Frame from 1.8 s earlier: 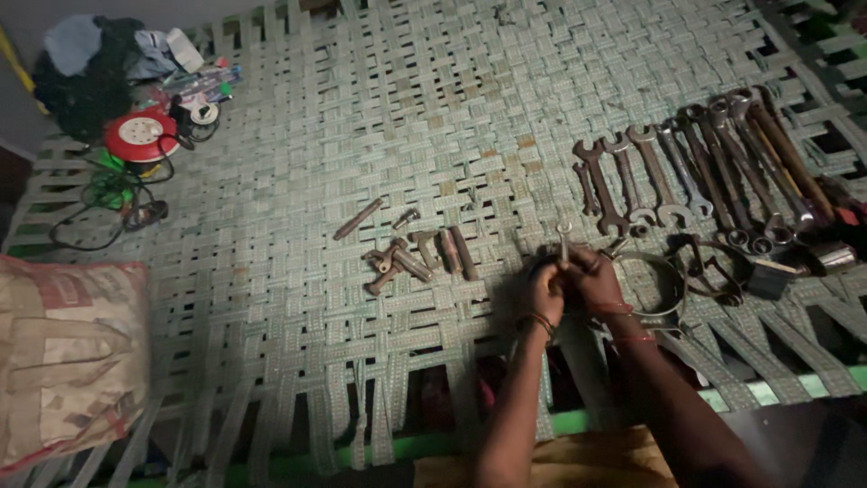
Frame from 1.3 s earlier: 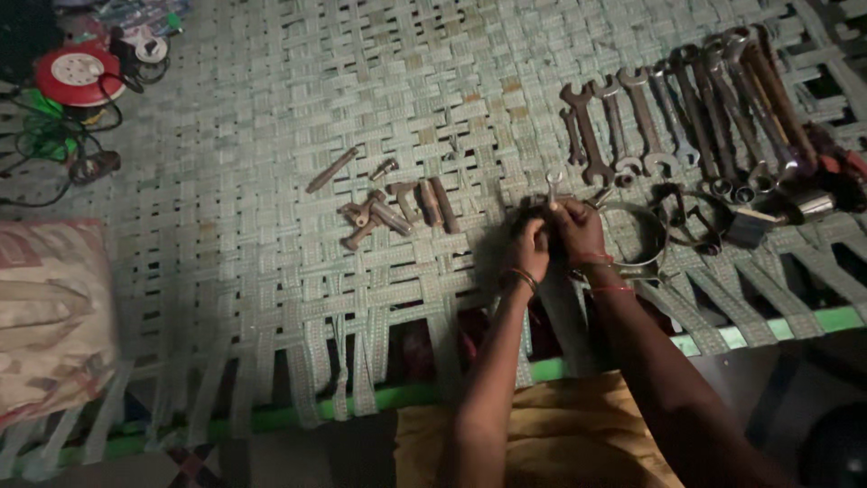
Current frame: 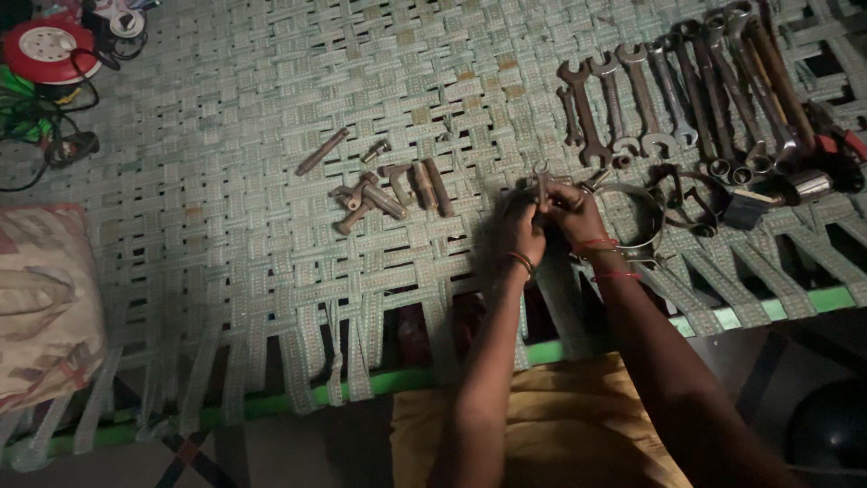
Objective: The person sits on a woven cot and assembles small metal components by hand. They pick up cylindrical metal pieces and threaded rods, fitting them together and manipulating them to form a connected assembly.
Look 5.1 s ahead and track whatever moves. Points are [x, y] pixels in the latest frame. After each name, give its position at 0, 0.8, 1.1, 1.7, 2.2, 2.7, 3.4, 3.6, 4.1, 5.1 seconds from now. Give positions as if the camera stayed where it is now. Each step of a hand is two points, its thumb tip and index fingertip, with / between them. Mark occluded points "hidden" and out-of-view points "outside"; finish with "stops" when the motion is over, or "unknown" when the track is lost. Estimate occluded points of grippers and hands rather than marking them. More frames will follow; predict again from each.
small silver open-end wrench: [542, 188] [517, 200] [516, 205] [513, 191] [508, 196] [512, 189] [516, 185] [516, 192] [528, 185] [522, 193]
left hand: [534, 225]/[542, 205] [499, 186]/[510, 186] [511, 205]/[504, 190] [519, 200]/[524, 189] [495, 189]/[507, 196] [520, 193]/[521, 192] [514, 184]/[527, 185] [509, 182]/[515, 175] [532, 189]/[533, 180] [519, 192]/[523, 182]
right hand: [542, 207]/[539, 195] [525, 221]/[522, 216] [524, 223]/[528, 215] [532, 209]/[534, 205] [527, 221]/[524, 212] [529, 218]/[527, 205] [538, 206]/[532, 206] [535, 212]/[534, 213] [550, 199]/[536, 192] [530, 213]/[528, 210]

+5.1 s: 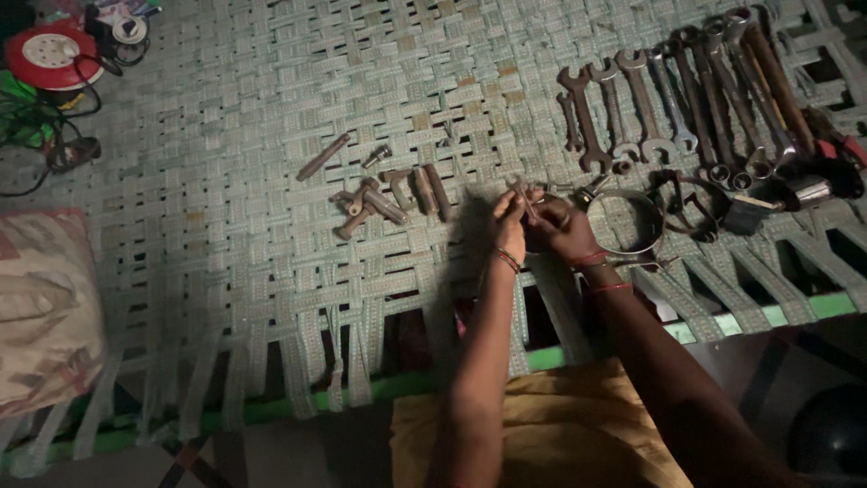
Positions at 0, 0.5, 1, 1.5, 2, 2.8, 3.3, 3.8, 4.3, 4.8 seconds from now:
small silver open-end wrench: [524, 201] [531, 201] [530, 198] [532, 188] [523, 192] [519, 186] [548, 195] [537, 190] [529, 185] [538, 180]
left hand: [521, 199]/[524, 189] [535, 200]/[540, 196] [524, 191]/[526, 185] [544, 200]/[544, 197] [524, 184]/[530, 187] [534, 209]/[533, 209] [543, 227]/[544, 204] [532, 230]/[534, 198] [536, 212]/[537, 213] [534, 210]/[543, 217]
right hand: [532, 221]/[530, 217] [539, 221]/[540, 218] [551, 211]/[539, 217] [546, 211]/[540, 211] [538, 218]/[536, 220] [544, 207]/[536, 206] [543, 202]/[548, 214] [539, 206]/[536, 200] [545, 213]/[543, 212] [547, 216]/[544, 218]

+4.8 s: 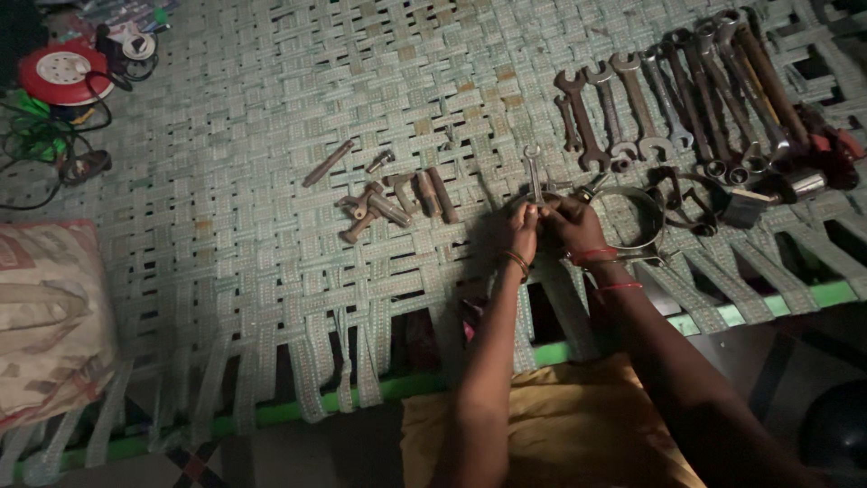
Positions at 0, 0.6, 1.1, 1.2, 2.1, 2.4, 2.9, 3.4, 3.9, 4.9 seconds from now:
small silver open-end wrench: [535, 176] [558, 183] [566, 186] [564, 188] [551, 185] [541, 178] [556, 150] [546, 135] [546, 119] [546, 119]
left hand: [532, 206]/[541, 213] [540, 216]/[543, 217] [537, 216]/[539, 222] [536, 215]/[539, 221] [532, 213]/[535, 214] [528, 210]/[535, 214] [536, 218]/[527, 203] [530, 214]/[515, 194] [524, 205]/[504, 188] [493, 200]/[483, 189]
right hand: [545, 211]/[542, 213] [555, 198]/[552, 203] [569, 179]/[568, 191] [569, 179]/[566, 192] [546, 213]/[544, 212] [538, 217]/[533, 207] [562, 182]/[556, 182] [556, 156]/[556, 149] [563, 160]/[553, 152] [544, 174]/[545, 161]

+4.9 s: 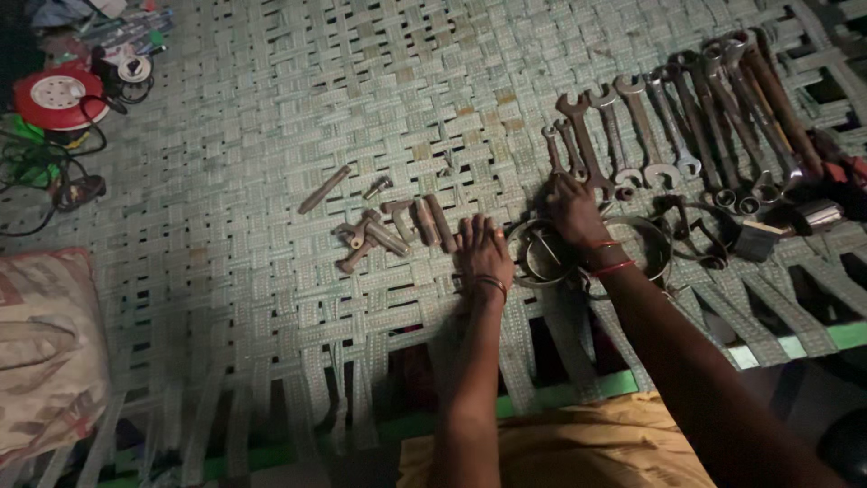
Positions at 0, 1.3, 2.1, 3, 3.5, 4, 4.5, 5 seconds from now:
thick rusty metal rod: [442, 222] [442, 222] [442, 222] [442, 222] [447, 226] [532, 224] [548, 224] [561, 221]
rusty hex bolt: [355, 256] [355, 256] [355, 256] [372, 276] stops
left hand: [499, 232]/[490, 219] [500, 233]/[492, 220] [452, 237]/[451, 227] [431, 245]/[416, 219] [466, 232]/[446, 228] [529, 254]/[536, 258] [545, 253]/[540, 231] [547, 244]/[555, 251]
right hand: [552, 203]/[553, 190] [544, 202]/[543, 182] [521, 264]/[517, 227] [520, 267]/[515, 228] [519, 260]/[512, 228] [522, 219]/[525, 206] [556, 194]/[551, 216] [574, 181]/[563, 207]

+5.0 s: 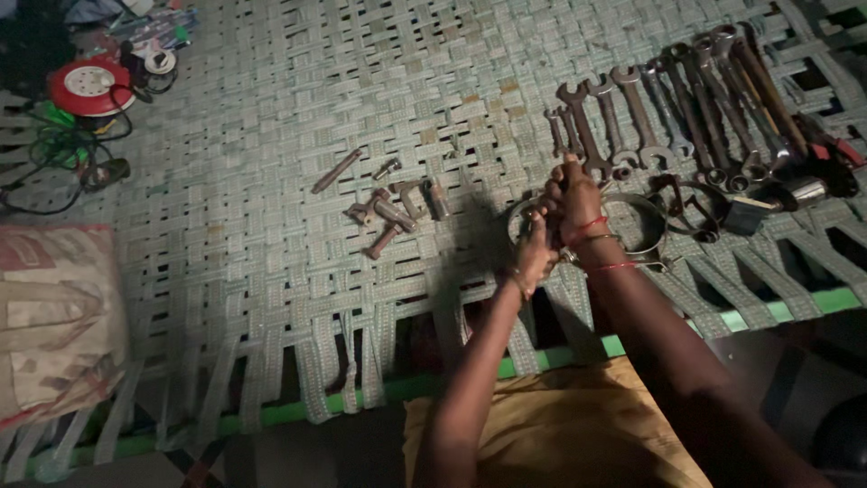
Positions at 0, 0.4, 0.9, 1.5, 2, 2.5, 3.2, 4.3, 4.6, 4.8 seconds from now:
thick rusty metal rod: [559, 194] [553, 203] [552, 212] [555, 202] [562, 197] [566, 202] [559, 188] [542, 198] stops
left hand: [546, 216]/[553, 226] [540, 215]/[542, 211] [540, 211]/[549, 243] [533, 211]/[549, 223] [552, 212]/[552, 203] [542, 207]/[563, 225] [551, 209]/[553, 201] [537, 214]/[534, 198] stops
right hand: [572, 155]/[561, 179] [557, 174]/[558, 179] [573, 157]/[562, 185] [561, 175]/[557, 178] [569, 174]/[566, 177] [567, 206]/[559, 188] [565, 182]/[562, 164] [556, 205]/[545, 160] [552, 229]/[542, 188] [551, 241]/[547, 207]

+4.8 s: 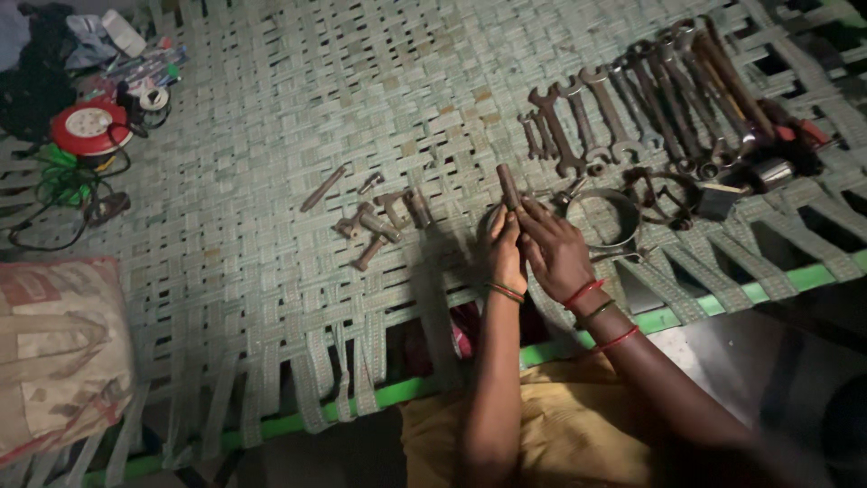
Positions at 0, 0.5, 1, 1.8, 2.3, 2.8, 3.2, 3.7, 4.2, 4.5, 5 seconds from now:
thick rusty metal rod: [512, 198] [522, 200] [521, 198] [546, 227] [534, 214] [533, 195] [537, 204] [508, 198] [519, 201] [509, 198] [499, 203]
left hand: [512, 216]/[515, 199] [524, 230]/[522, 205] [525, 228]/[519, 205] [527, 233]/[554, 237] [526, 221]/[531, 210] [511, 211]/[528, 209] [526, 216]/[534, 203] [508, 222]/[516, 200] [514, 223]/[521, 197] [510, 222]/[511, 196] [500, 223]/[492, 204]
right hand: [526, 241]/[519, 209] [527, 220]/[528, 184] [530, 221]/[531, 186] [560, 187]/[544, 194] [540, 193]/[535, 199] [523, 233]/[526, 181] [531, 177]/[530, 141] [511, 245]/[511, 199] [510, 226]/[523, 172] [508, 243]/[515, 190] [505, 238]/[510, 203]

